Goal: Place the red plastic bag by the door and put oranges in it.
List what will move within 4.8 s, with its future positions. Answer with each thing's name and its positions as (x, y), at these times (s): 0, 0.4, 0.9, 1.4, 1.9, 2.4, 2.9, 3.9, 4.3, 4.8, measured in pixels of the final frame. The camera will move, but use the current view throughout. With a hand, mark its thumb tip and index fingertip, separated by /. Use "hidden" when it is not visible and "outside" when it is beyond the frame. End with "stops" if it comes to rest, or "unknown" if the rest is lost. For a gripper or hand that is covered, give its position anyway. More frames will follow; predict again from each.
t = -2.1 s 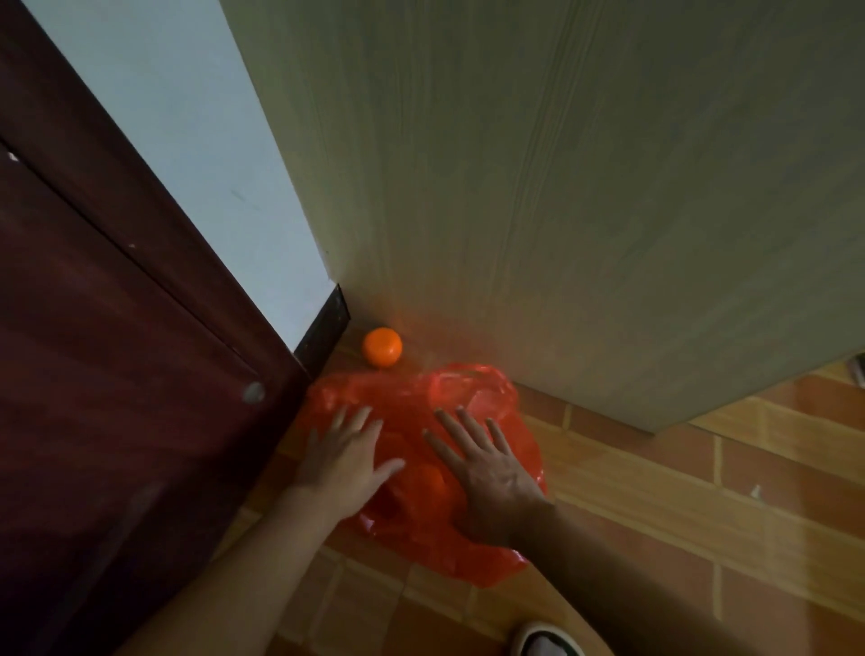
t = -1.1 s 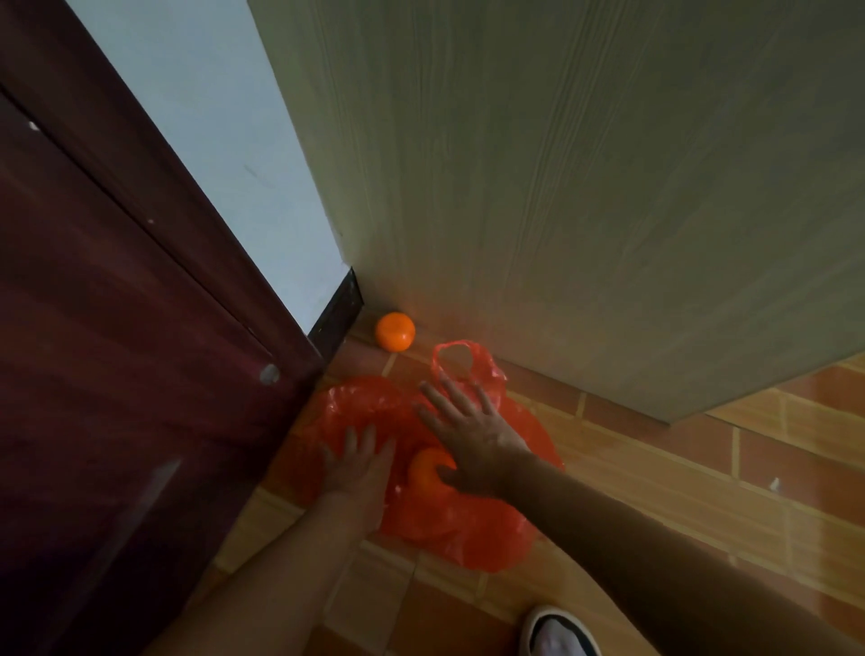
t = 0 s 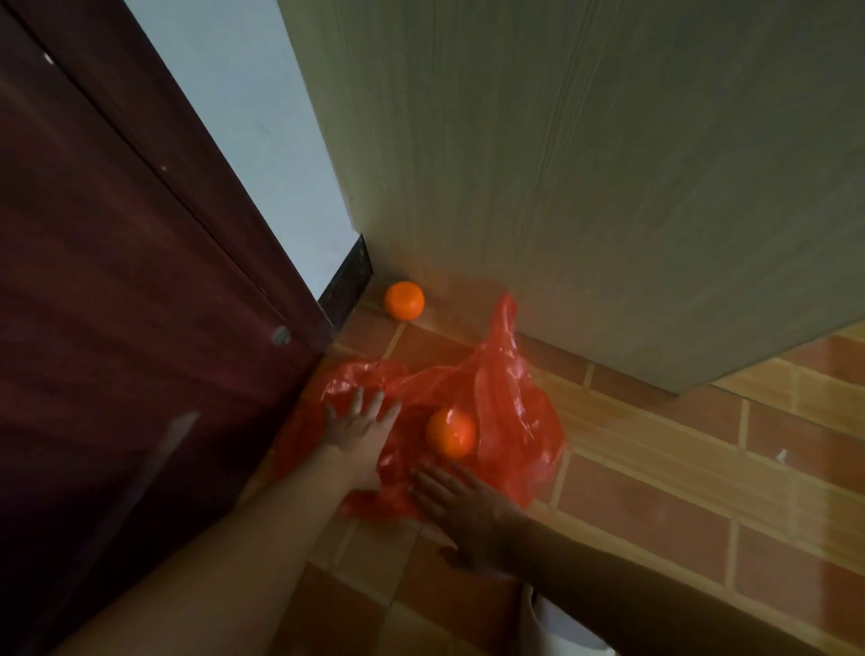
red plastic bag: (439, 426) (436, 407) (435, 409) (441, 422) (423, 423) (406, 425) (435, 414) (443, 406) (439, 410) (444, 366)
orange: (404, 300) (404, 300) (404, 300) (404, 300) (404, 300) (394, 311) (400, 346) (420, 412) (420, 412) (409, 384)
orange: (451, 433) (451, 433) (451, 433) (451, 433) (451, 433) (451, 433) (451, 433) (451, 433) (451, 433) (472, 383)
left hand: (387, 480)/(394, 397) (409, 454)/(373, 396) (413, 485)/(384, 400) (399, 478)/(368, 394) (374, 431)/(367, 380) (345, 454)/(329, 388) (338, 420)/(329, 406) (350, 435)/(318, 385) (337, 405)/(325, 377) (308, 376)/(303, 372)
right hand: (440, 546)/(413, 483) (514, 493)/(499, 448) (459, 369)/(437, 328) (502, 405)/(508, 347) (419, 353)/(406, 309) (403, 322)/(386, 296) (399, 377)/(389, 317) (469, 353)/(480, 303) (466, 347)/(460, 320) (521, 343)/(512, 316)

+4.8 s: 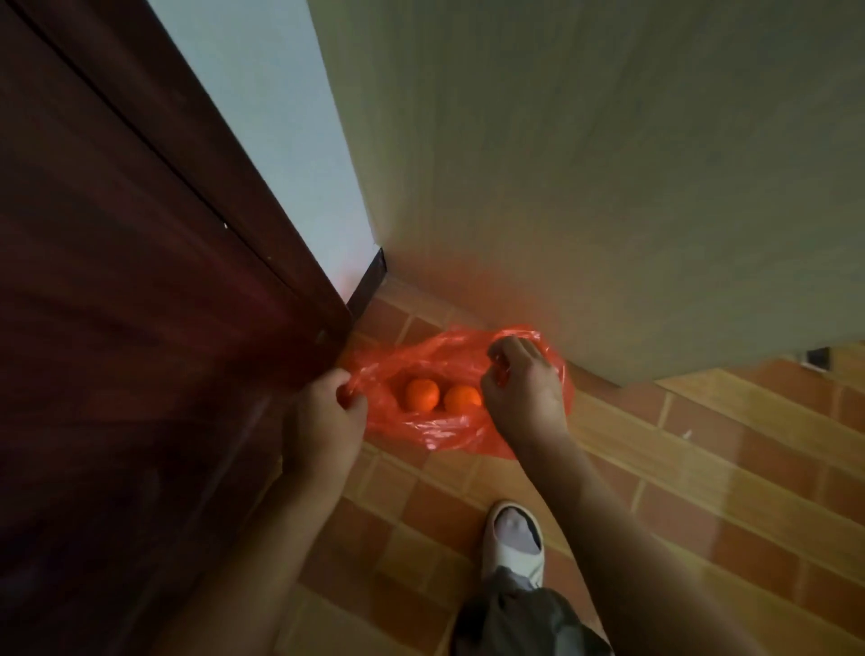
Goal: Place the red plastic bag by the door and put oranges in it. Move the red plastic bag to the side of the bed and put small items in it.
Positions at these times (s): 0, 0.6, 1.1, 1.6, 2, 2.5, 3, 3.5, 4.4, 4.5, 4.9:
red plastic bag: (446, 392) (819, 575) hidden hidden hidden hidden hidden hidden hidden outside outside
orange: (422, 395) (534, 577) hidden hidden hidden hidden hidden hidden outside outside hidden
orange: (462, 400) (607, 530) hidden hidden hidden hidden hidden hidden outside outside outside
left hand: (362, 396)/(358, 393) (393, 553)/(400, 513) unknown
right hand: (495, 378)/(490, 361) outside unknown

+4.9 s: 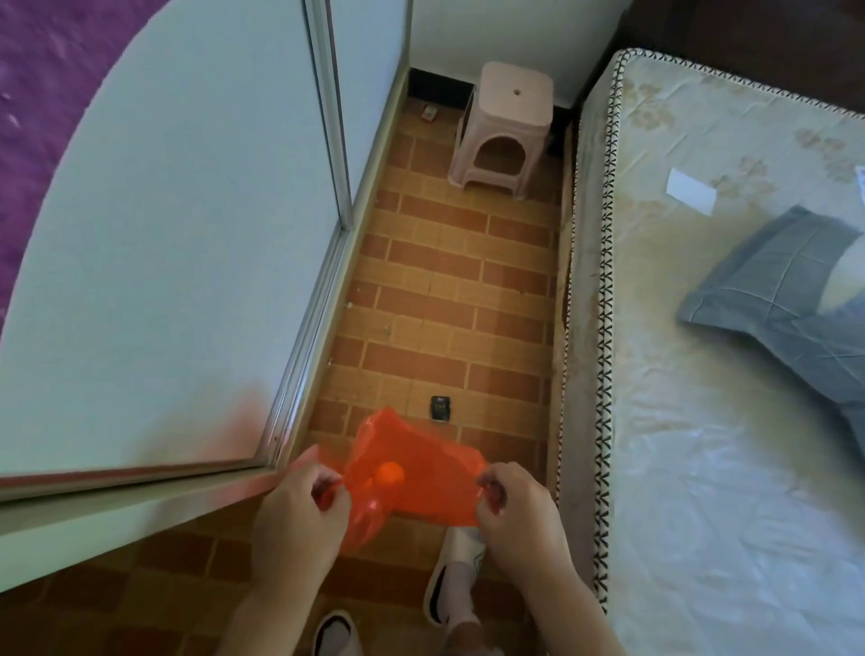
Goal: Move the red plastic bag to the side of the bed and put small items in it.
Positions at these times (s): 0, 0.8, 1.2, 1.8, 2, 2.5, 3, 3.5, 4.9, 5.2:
red plastic bag: (406, 473) (433, 449) (425, 462) (411, 460) (413, 459) (423, 452) (420, 462) (405, 467) (414, 478) (411, 480)
orange: (389, 476) (425, 475) (413, 495) stops
left hand: (348, 493)/(346, 490) (388, 455)/(388, 449) (394, 427)/(389, 420) (375, 422)/(368, 433) (380, 431)/(386, 413) (394, 453)/(394, 427) (402, 462)/(388, 420) (371, 488)/(382, 438) (379, 493)/(389, 441) (378, 487)/(388, 440)
right hand: (486, 499)/(474, 490) (475, 447)/(475, 432) (449, 444)/(453, 416) (419, 464)/(425, 429) (403, 487)/(407, 440) (403, 504)/(400, 471) (395, 530)/(386, 507) (403, 478)/(403, 439) (428, 406)/(445, 395) (430, 411)/(441, 395)

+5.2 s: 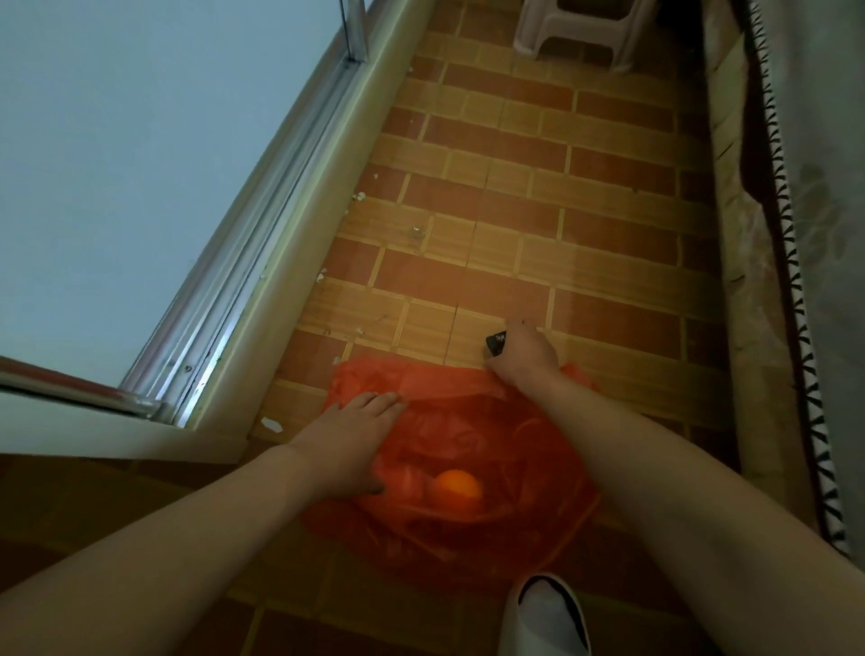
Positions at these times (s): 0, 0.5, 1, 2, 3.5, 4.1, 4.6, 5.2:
small black box: (497, 344) (460, 432) (442, 448) (442, 448) hidden hidden hidden hidden
left hand: (386, 481)/(410, 389) (394, 460)/(403, 374) (355, 420)/(415, 364) (355, 370)/(365, 351) unknown
right hand: (488, 358)/(508, 331) (460, 455)/(456, 394) (469, 446)/(466, 410) (529, 399)/(506, 386) unknown

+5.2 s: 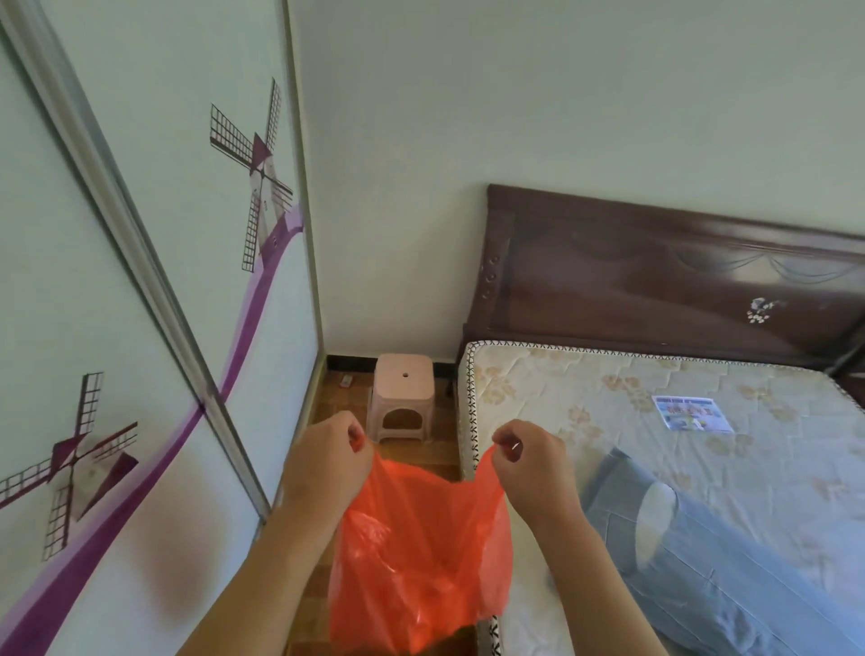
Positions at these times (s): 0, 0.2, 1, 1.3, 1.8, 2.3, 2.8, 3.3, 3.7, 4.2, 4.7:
red plastic bag: (422, 552) (388, 489) (380, 337) (371, 327) (348, 339) (350, 378) (354, 406) (340, 418) (342, 427) (343, 425) (339, 431)
small black box: hidden hidden hidden hidden (347, 342) (344, 382) (347, 405) (348, 423) (349, 436) stops
left hand: (371, 436)/(367, 440) (353, 396)/(348, 398) (337, 299)/(335, 299) (332, 295)/(331, 293) (318, 327)/(315, 324) (328, 373)/(326, 369) (331, 393)/(331, 389) (341, 416)/(327, 402) (334, 423)/(324, 408) (336, 427)/(326, 409) (321, 432)/(322, 420)
right hand: (502, 454)/(494, 451) (478, 414)/(468, 409) (434, 300)/(426, 294) (416, 290)/(409, 285) (382, 325)/(376, 322) (373, 371)/(371, 369) (371, 396)/(370, 392) (351, 422)/(345, 401) (362, 437)/(358, 418) (336, 415)/(334, 397) (352, 448)/(349, 435)

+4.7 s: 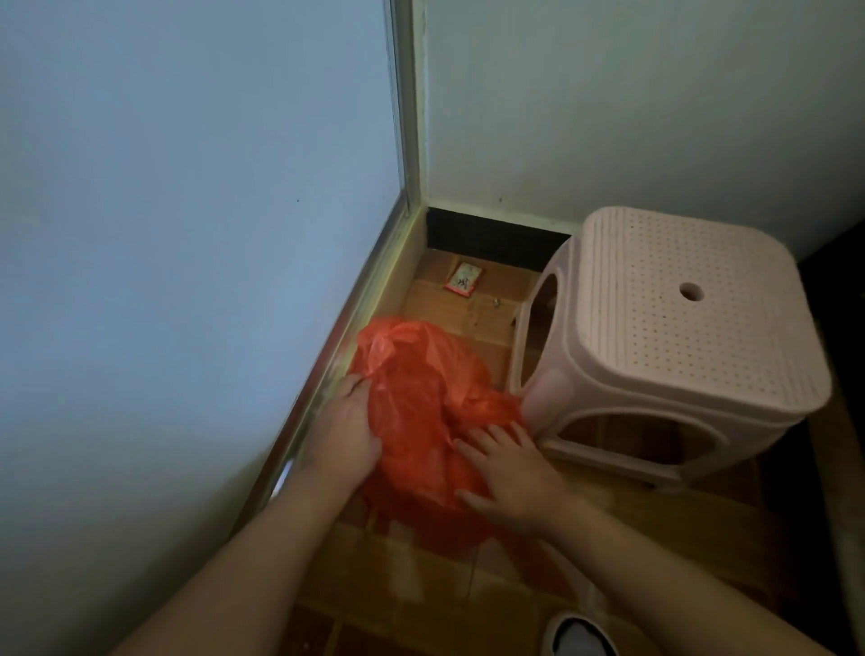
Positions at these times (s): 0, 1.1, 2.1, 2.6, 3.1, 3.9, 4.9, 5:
red plastic bag: (426, 426) (430, 452) (440, 466) (438, 467) (433, 467) (446, 475) stops
left hand: (373, 424)/(381, 383) (328, 445)/(331, 436) (383, 496)/(403, 416) (431, 469)/(433, 434) (384, 491)/(371, 436) (401, 487)/(376, 440) (398, 427)/(386, 376) (392, 425)/(381, 373)
right hand: (457, 493)/(454, 437) (453, 447)/(457, 393) (500, 560)/(470, 495) (453, 460)/(433, 415) (477, 462)/(459, 405) (473, 593)/(458, 532) (445, 317)/(450, 284) (454, 313)/(456, 281)

